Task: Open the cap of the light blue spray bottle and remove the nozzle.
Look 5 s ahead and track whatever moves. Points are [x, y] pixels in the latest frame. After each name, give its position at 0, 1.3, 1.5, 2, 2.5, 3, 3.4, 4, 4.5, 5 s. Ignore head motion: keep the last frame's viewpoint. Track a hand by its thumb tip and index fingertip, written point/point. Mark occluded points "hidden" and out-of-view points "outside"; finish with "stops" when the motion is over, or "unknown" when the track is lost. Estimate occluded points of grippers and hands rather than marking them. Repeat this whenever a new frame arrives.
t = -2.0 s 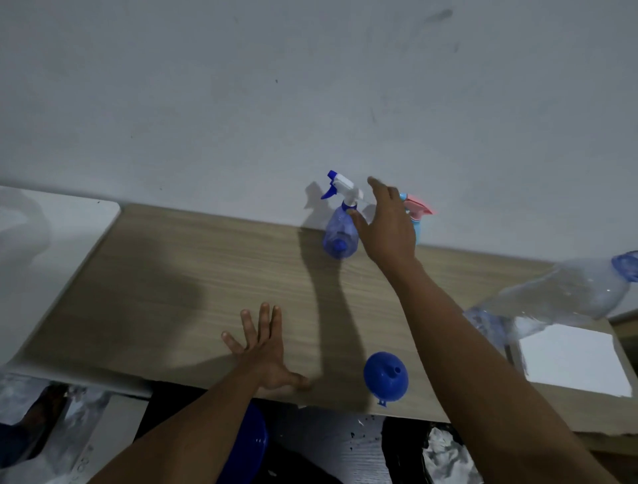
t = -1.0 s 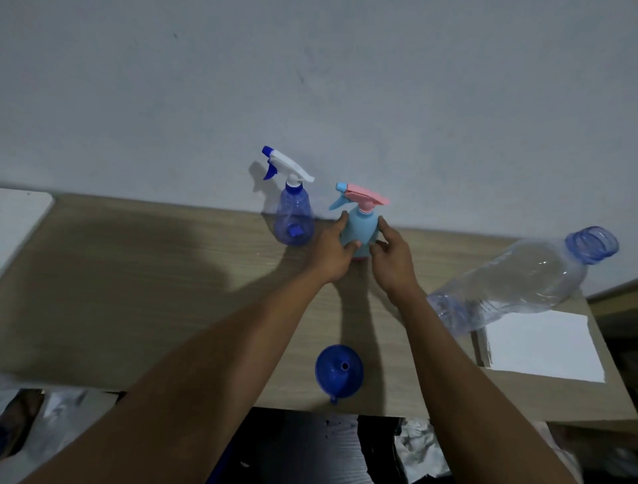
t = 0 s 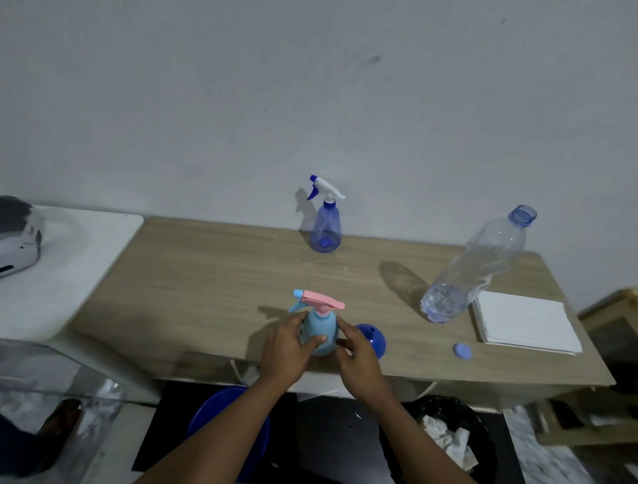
light blue spray bottle body: [319, 331] [310, 334] [309, 332] [310, 333] [310, 334] [308, 329] [313, 328] [324, 329] [331, 325] [326, 327]
pink and blue spray nozzle: [319, 301] [317, 301] [316, 301] [316, 301] [314, 301] [316, 297] [327, 265] [394, 248] [394, 304] [395, 309]
right hand: [336, 349]/[333, 318] [312, 316]/[325, 297] [316, 313]/[320, 299] [312, 316]/[326, 296] [318, 313]/[322, 301] [320, 309]/[318, 301] [328, 282]/[329, 275] [393, 259]/[397, 265] [398, 315]/[397, 316] [352, 357]/[367, 332]

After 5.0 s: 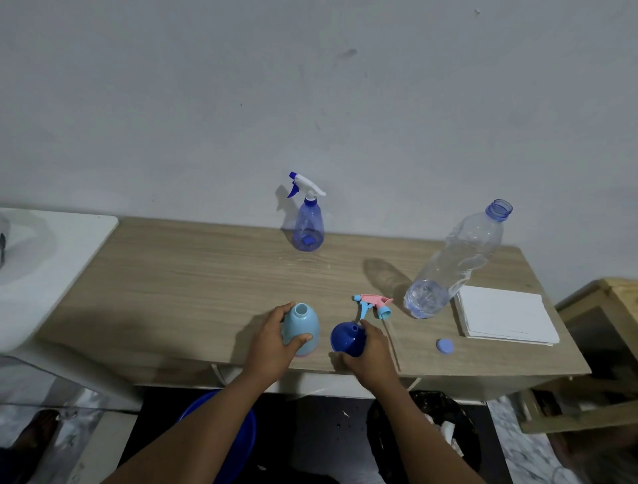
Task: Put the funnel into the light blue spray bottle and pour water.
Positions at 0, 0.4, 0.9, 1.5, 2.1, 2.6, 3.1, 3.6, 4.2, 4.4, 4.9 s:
light blue spray bottle body: [302, 328] [302, 329] [302, 329] [301, 330] [301, 335] [304, 334] [304, 335] [304, 334] [306, 342] stops
blue funnel: [348, 338] [343, 331] [328, 310] [296, 297] [284, 300] [303, 301] [306, 301] [303, 305] [303, 320] [302, 319] [298, 318]
clear plastic water bottle: [457, 260] [457, 260] [457, 260] [457, 260] [457, 260] [457, 260] [456, 261] [409, 283] [396, 352] [401, 350] [426, 345]
left hand: [309, 336]/[294, 306] [308, 337]/[296, 307] [306, 337]/[296, 307] [308, 336]/[297, 307] [310, 335]/[298, 313] [312, 335]/[296, 308] [311, 335]/[298, 310] [319, 329]/[280, 290] [320, 320]/[293, 283] stops
right hand: [335, 357]/[350, 331] [331, 339]/[348, 313] [327, 317]/[342, 288] [290, 311]/[313, 259] [272, 314]/[305, 262] [424, 271]/[467, 275] [441, 254]/[480, 245] [397, 273]/[426, 236] [361, 330]/[369, 280] [364, 335]/[368, 284] [371, 331]/[374, 284]

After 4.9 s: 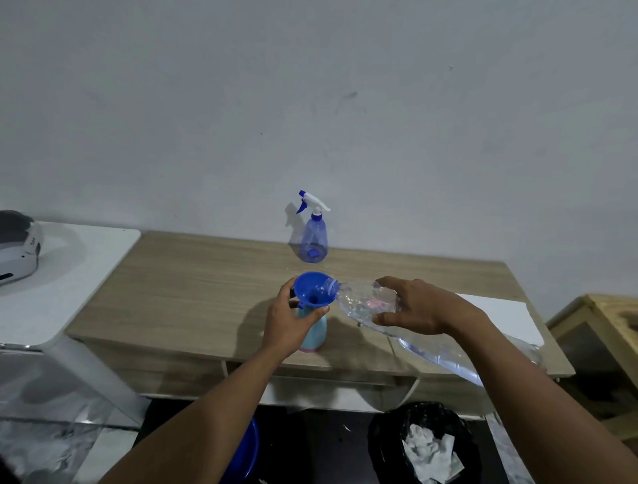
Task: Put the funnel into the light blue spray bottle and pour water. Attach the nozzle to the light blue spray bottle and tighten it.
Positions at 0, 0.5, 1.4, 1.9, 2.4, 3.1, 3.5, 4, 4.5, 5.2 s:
pink and blue spray nozzle: [375, 305] [375, 305] [375, 305] [375, 305] [375, 305] [375, 305] [375, 305] [375, 305] [368, 302] [365, 248]
blue funnel: [314, 289] [312, 289] [318, 285] [315, 285] [309, 279] [327, 268] [361, 297] [339, 318] [347, 316] [347, 316]
clear plastic water bottle: [419, 327] [408, 334] [430, 271] [436, 271] stops
left hand: [328, 308]/[303, 278] [327, 309]/[304, 279] [327, 311]/[301, 281] [319, 322]/[305, 303] stops
right hand: [372, 314]/[373, 278] [374, 315]/[374, 279] [419, 267]/[445, 257] [420, 287]/[451, 279] [301, 310]/[325, 259] [313, 289]/[352, 254] [348, 320]/[380, 295] [332, 347]/[342, 312] [371, 318]/[372, 314] [358, 265]/[368, 262]

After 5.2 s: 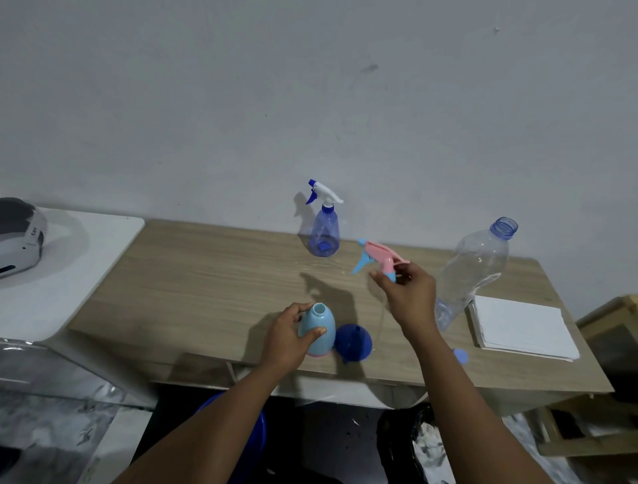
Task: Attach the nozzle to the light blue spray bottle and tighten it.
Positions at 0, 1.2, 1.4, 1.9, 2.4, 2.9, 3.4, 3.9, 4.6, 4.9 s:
pink and blue spray nozzle: [381, 256] [317, 301] [316, 292] [314, 294] [320, 295] stops
left hand: [325, 329]/[313, 307] [316, 331]/[312, 307] [318, 330]/[313, 305] [316, 334]/[313, 307] [316, 333]/[315, 306] [317, 329]/[312, 307] [319, 327]/[311, 305] [320, 327]/[310, 302] [316, 331]/[314, 307] [300, 364]/[276, 316]
right hand: [372, 271]/[383, 267] [314, 310]/[314, 303] [308, 311]/[321, 305] [302, 316]/[321, 303] [314, 317]/[320, 300] [313, 311]/[319, 305] [308, 311]/[325, 303] [312, 311]/[320, 302] [311, 309]/[322, 303] [308, 319]/[333, 296]

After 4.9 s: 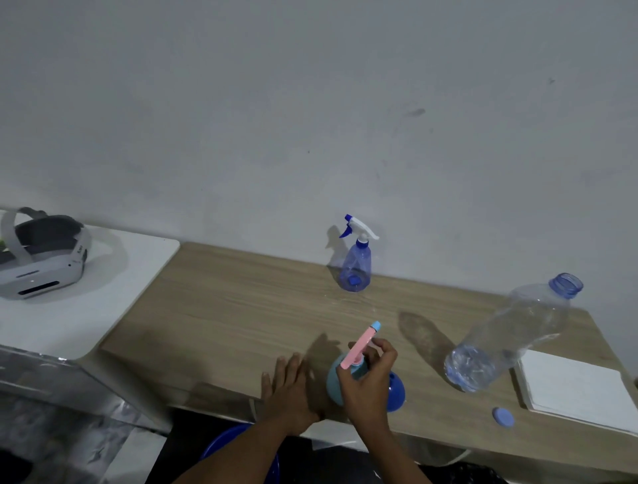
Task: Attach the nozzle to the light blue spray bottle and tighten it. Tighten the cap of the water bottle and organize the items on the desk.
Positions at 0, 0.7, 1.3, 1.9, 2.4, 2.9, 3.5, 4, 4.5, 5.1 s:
light blue spray bottle body: [342, 380] [381, 387] [418, 451] [427, 454] [404, 353] [397, 275] [388, 275] stops
pink and blue spray nozzle: [361, 346] [406, 318] [415, 360] [438, 365] [433, 296] [404, 239] [395, 238] stops
blue water bottle cap: [503, 416] [503, 416] [503, 416] [503, 416] [503, 416] [503, 416] [503, 416] [503, 416] [502, 411] [592, 302]
left hand: [328, 410]/[304, 353] [330, 413]/[304, 358] [332, 412]/[305, 358] [332, 412]/[305, 358] [351, 402]/[313, 341] [350, 400]/[315, 333] [349, 399]/[315, 332] [350, 401]/[315, 334] [370, 370]/[349, 322] [566, 344]/[510, 285]
right hand: [341, 363]/[369, 340] [402, 306]/[382, 322] [403, 343]/[393, 368] [427, 348]/[423, 376] [423, 296]/[426, 309] [401, 244]/[405, 246] [397, 251]/[398, 238] [412, 345]/[416, 330] [500, 416]/[498, 398] [589, 305]/[583, 292]

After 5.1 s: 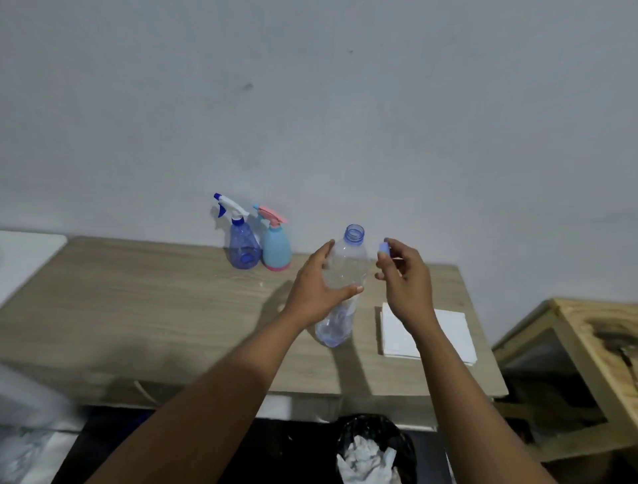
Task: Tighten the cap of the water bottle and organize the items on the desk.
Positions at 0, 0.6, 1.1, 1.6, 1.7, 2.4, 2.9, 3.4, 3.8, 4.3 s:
blue funnel: [253, 351] [253, 351] [253, 351] [253, 351] [253, 351] [253, 351] [261, 338] [306, 268] [308, 266] [310, 258]
clear plastic water bottle: [342, 286] [343, 288] [343, 288] [341, 288] [342, 288] [343, 285] [343, 282] [349, 229] [348, 226] [346, 215]
blue water bottle cap: [384, 248] [355, 232] [354, 231] [356, 233] [355, 233] [354, 234] [357, 236] [362, 181] [362, 181] [359, 170]
left hand: [364, 288]/[333, 242] [360, 284]/[333, 247] [362, 281]/[333, 245] [358, 282]/[332, 248] [359, 282]/[332, 250] [305, 331]/[266, 296] [273, 349]/[253, 325] [308, 280]/[299, 258] [306, 279]/[299, 254] [303, 273]/[298, 245]
right hand: [383, 252]/[384, 242] [349, 236]/[349, 226] [346, 233]/[346, 215] [338, 229]/[354, 216] [340, 233]/[352, 217] [326, 311]/[363, 281] [319, 323]/[345, 299] [327, 266]/[348, 248] [326, 264]/[351, 247] [328, 254]/[346, 239]

